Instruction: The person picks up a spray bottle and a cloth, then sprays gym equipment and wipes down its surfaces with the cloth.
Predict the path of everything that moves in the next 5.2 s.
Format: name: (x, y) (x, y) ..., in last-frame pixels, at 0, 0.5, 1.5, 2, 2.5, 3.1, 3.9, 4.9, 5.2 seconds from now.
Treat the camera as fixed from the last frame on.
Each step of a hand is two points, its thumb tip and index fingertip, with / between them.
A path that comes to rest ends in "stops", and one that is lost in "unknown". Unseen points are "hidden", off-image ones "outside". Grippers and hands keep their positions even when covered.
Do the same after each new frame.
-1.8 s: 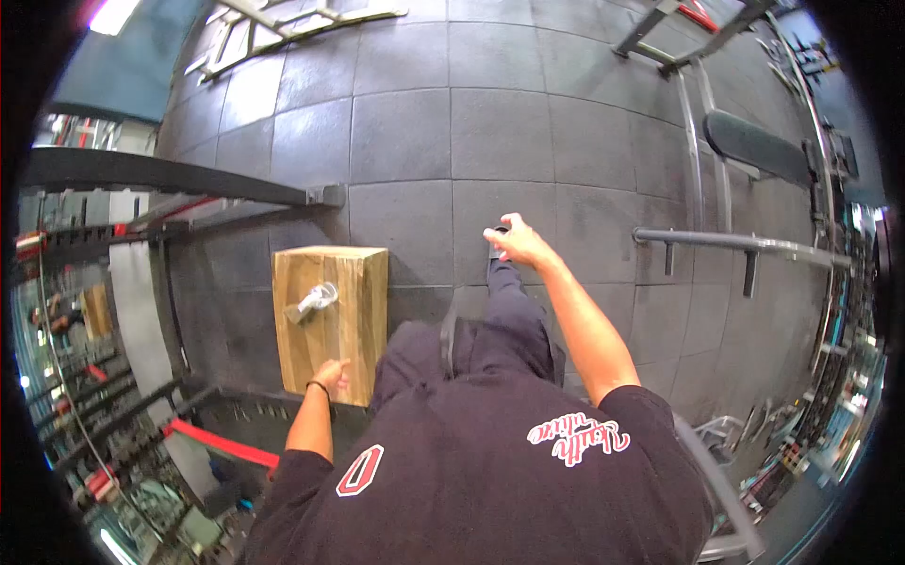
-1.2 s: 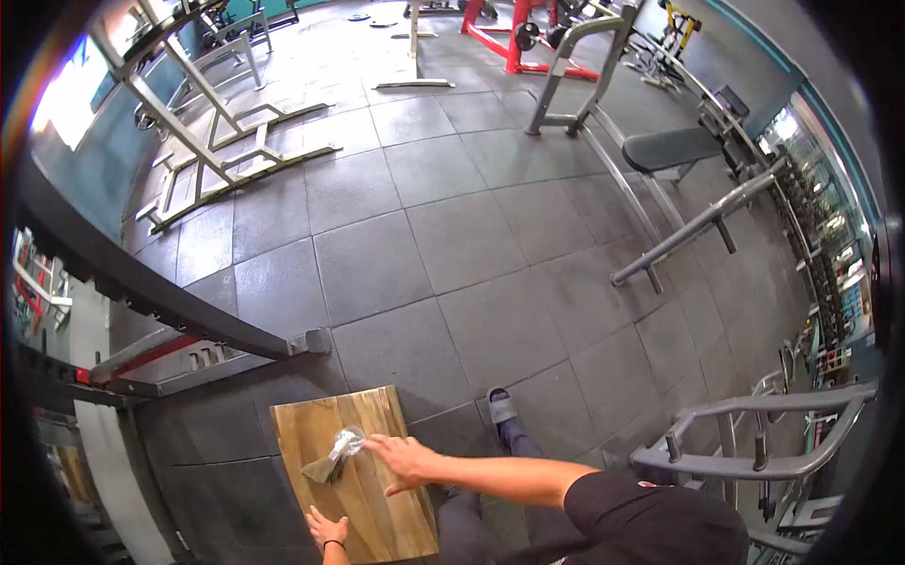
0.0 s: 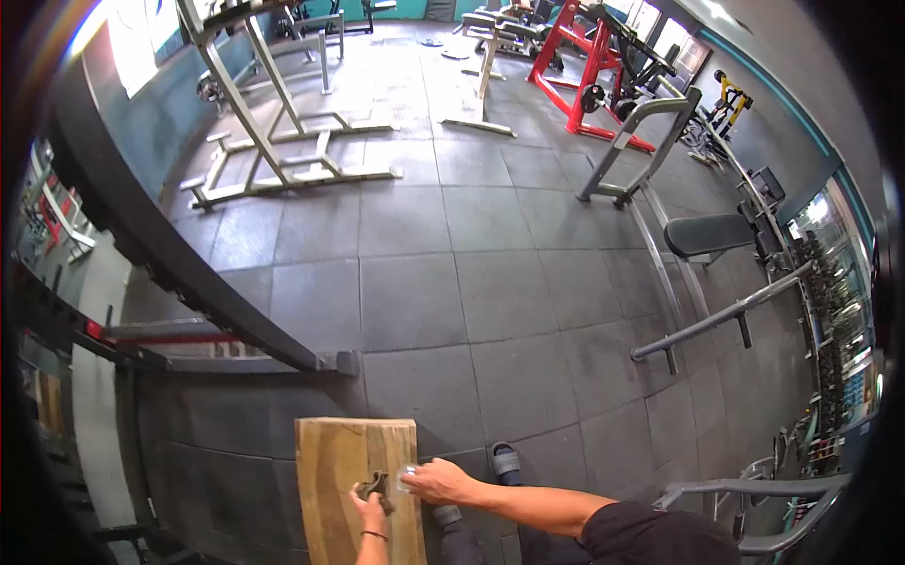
clear spray bottle with white trigger: (409, 479) (524, 268) (479, 31) (441, 16) outside outside outside outside outside
olive green cloth: (375, 490) (510, 252) (474, 29) (445, 10) outside outside outside outside outside
left hand: (375, 492)/(357, 480) (494, 277)/(509, 283) (471, 33)/(484, 37) (434, 10)/(440, 16) outside outside outside outside outside
right hand: (410, 490)/(404, 478) (563, 218)/(548, 201) (488, 6)/(480, 5) outside outside outside outside outside outside

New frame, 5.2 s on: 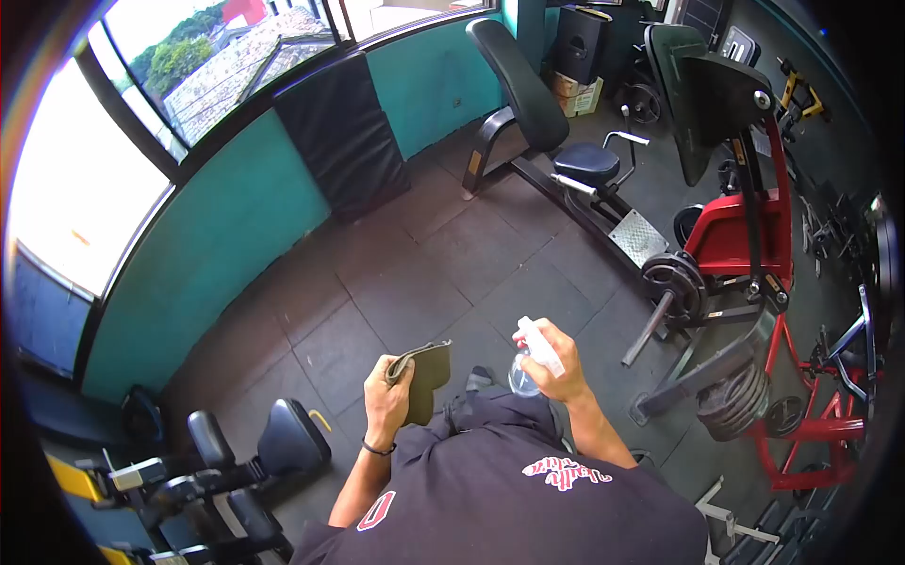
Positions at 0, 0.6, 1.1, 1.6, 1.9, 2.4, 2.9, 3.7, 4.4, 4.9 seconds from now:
clear spray bottle with white trigger: (532, 364) (493, 120) (503, 56) (515, 33) (519, 38) (534, 58) (546, 87) (554, 141) (542, 98) (502, 52)
olive green cloth: (423, 379) (447, 119) (465, 74) (477, 61) (477, 58) (482, 61) (482, 69) (495, 89) (516, 82) (490, 61)
left hand: (411, 360)/(409, 366) (439, 111)/(442, 112) (459, 69)/(460, 71) (469, 57)/(467, 60) (470, 53)/(468, 57) (476, 57)/(475, 60) (477, 64)/(476, 67) (491, 85)/(491, 88) (511, 76)/(510, 78) (498, 65)/(493, 57)
right hand: (522, 355)/(522, 339) (491, 114)/(494, 106) (505, 56)/(503, 40) (512, 29)/(511, 25) (515, 33)/(515, 32) (529, 54)/(529, 53) (542, 82)/(543, 81) (560, 132)/(567, 135) (542, 94)/(545, 85) (489, 49)/(491, 45)

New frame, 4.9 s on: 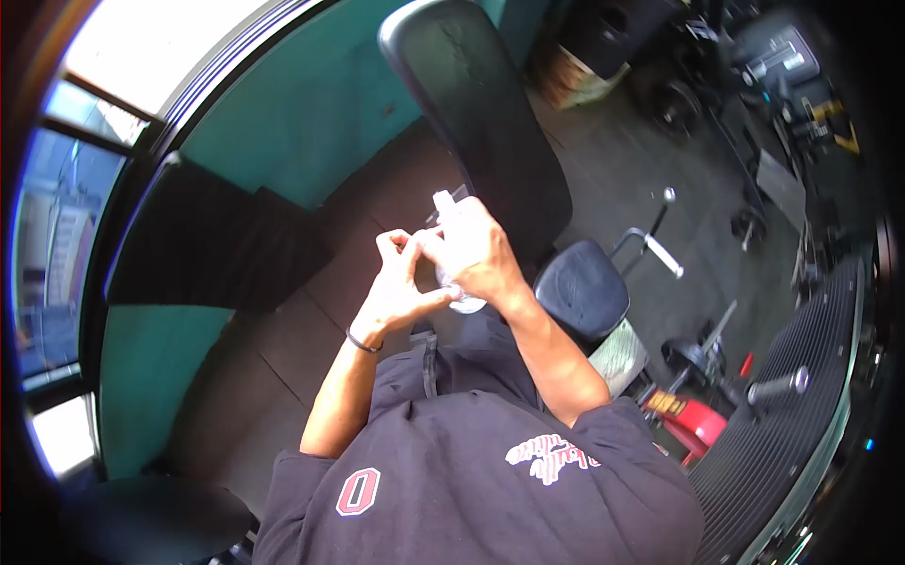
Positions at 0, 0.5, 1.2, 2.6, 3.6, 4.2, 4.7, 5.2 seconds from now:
clear spray bottle with white trigger: (461, 268) (469, 216) (439, 199) (334, 177) (420, 153) (432, 207) (426, 284) (437, 247)
olive green cloth: (426, 268) (474, 170) (526, 102) outside (478, 17) (463, 102) (482, 108) (516, 88)
left hand: (446, 300)/(436, 234) (504, 221)/(491, 204) (463, 193)/(452, 189) (357, 172)/(350, 165) (436, 151)/(430, 149) (446, 211)/(440, 195) (439, 284)/(433, 271) (448, 250)/(443, 245)
right hand: (422, 245)/(431, 214) (511, 224)/(446, 159) (532, 89)/(523, 90) (416, 15)/outside (451, 41)/(455, 10) (434, 134)/(435, 97) (448, 133)/(460, 101) (505, 94)/(522, 74)

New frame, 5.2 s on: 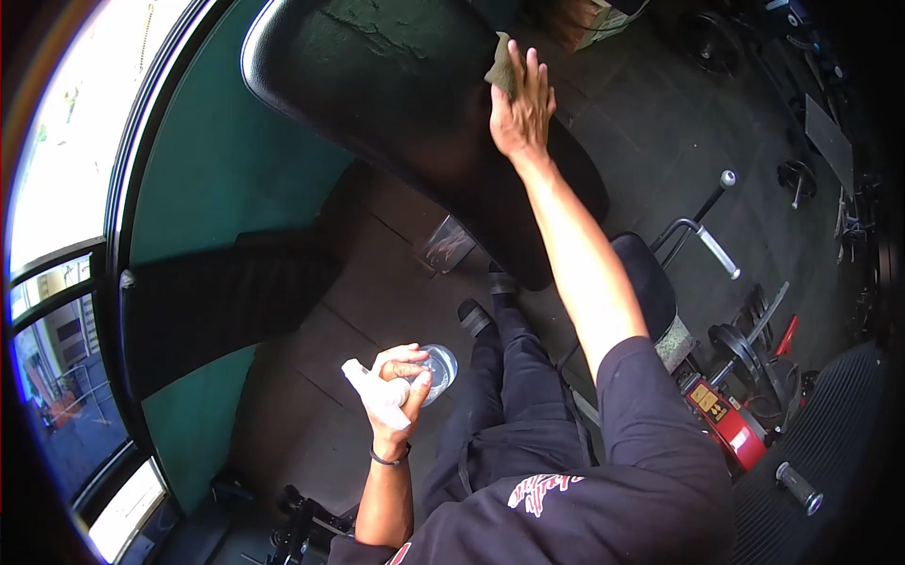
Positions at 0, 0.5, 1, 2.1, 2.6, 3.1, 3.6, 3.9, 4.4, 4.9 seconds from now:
clear spray bottle with white trigger: (416, 377) (414, 369) (403, 356) (451, 320) (461, 317) (451, 325) (473, 322) (462, 327) (452, 321) (438, 319)
olive green cloth: (505, 71) (540, 134) (506, 239) (586, 192) (539, 278) (602, 199) (567, 268) (605, 214) (532, 290) (464, 243)
left hand: (431, 377)/(424, 371) (429, 374)/(422, 368) (414, 355)/(384, 333) (458, 315)/(425, 278) (466, 311)/(441, 278) (456, 319)/(426, 287) (477, 317)/(459, 283) (468, 323)/(446, 290) (458, 316)/(448, 318) (446, 314)/(437, 316)
right hand: (488, 84)/(512, 45) (498, 153)/(524, 116) (467, 261)/(487, 231) (557, 194)/(580, 174) (511, 288)/(527, 271) (594, 202)/(614, 187) (551, 277)/(568, 260) (599, 222)/(601, 207) (504, 300)/(524, 285) (432, 250)/(444, 237)

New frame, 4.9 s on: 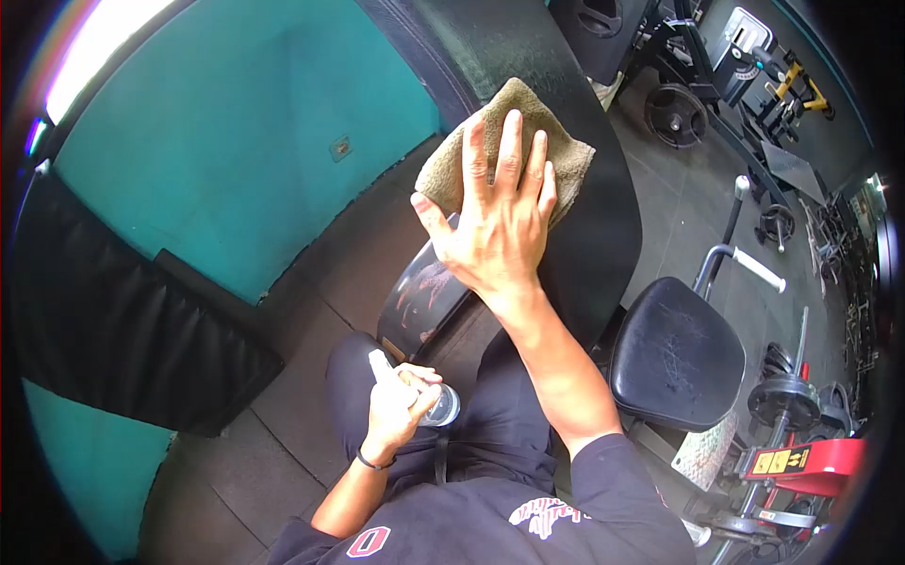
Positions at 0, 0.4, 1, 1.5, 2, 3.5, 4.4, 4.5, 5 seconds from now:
clear spray bottle with white trigger: (424, 400) (414, 395) (401, 400) (363, 374) (36, 209) outside outside outside outside
olive green cloth: (505, 158) (495, 138) (518, 203) (423, 22) outside outside (540, 11) (550, 33) (608, 205)
left hand: (439, 392)/(423, 393) (427, 386)/(416, 390) (415, 393)/(403, 397) (389, 368)/(373, 374) unknown
right hand: (439, 202)/(477, 122) (464, 173)/(540, 111) (489, 242)/(558, 188) (393, 53)/outside outside outside (549, 1)/(540, 24) (561, 20)/(555, 47) (615, 184)/(615, 214)

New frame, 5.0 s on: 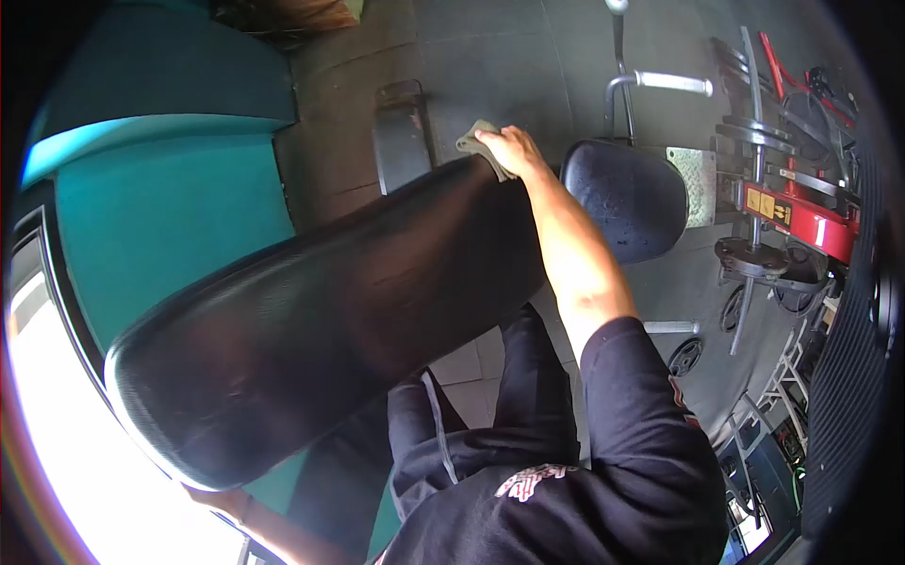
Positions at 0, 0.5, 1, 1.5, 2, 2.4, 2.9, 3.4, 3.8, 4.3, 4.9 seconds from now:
clear spray bottle with white trigger: (214, 432) (304, 491) (308, 474) (460, 448) (491, 433) (497, 439) (501, 441) (495, 438) (498, 430) (510, 432) (515, 431)
olive green cloth: (486, 147) (541, 191) (557, 304) (626, 224) (657, 197) (649, 185) (615, 241) (584, 235) (585, 181) (645, 177) (662, 187)
left hand: (178, 458)/(173, 444) (274, 506)/(272, 494) (283, 491)/(275, 476) (443, 467)/(437, 458) (482, 446)/(474, 444) (490, 456)/(480, 452) (493, 461)/(486, 452) (487, 458)/(480, 451) (494, 448)/(483, 448) (503, 450)/(498, 443) (515, 442)/(503, 444)
right hand: (479, 131)/(496, 137) (550, 174)/(537, 180) (584, 291)/(564, 288) (608, 230)/(645, 210) (637, 207)/(675, 189) (631, 192)/(668, 169) (603, 254)/(613, 216) (575, 251)/(577, 214) (573, 193)/(596, 159) (629, 180)/(666, 161) (654, 177)/(697, 172)

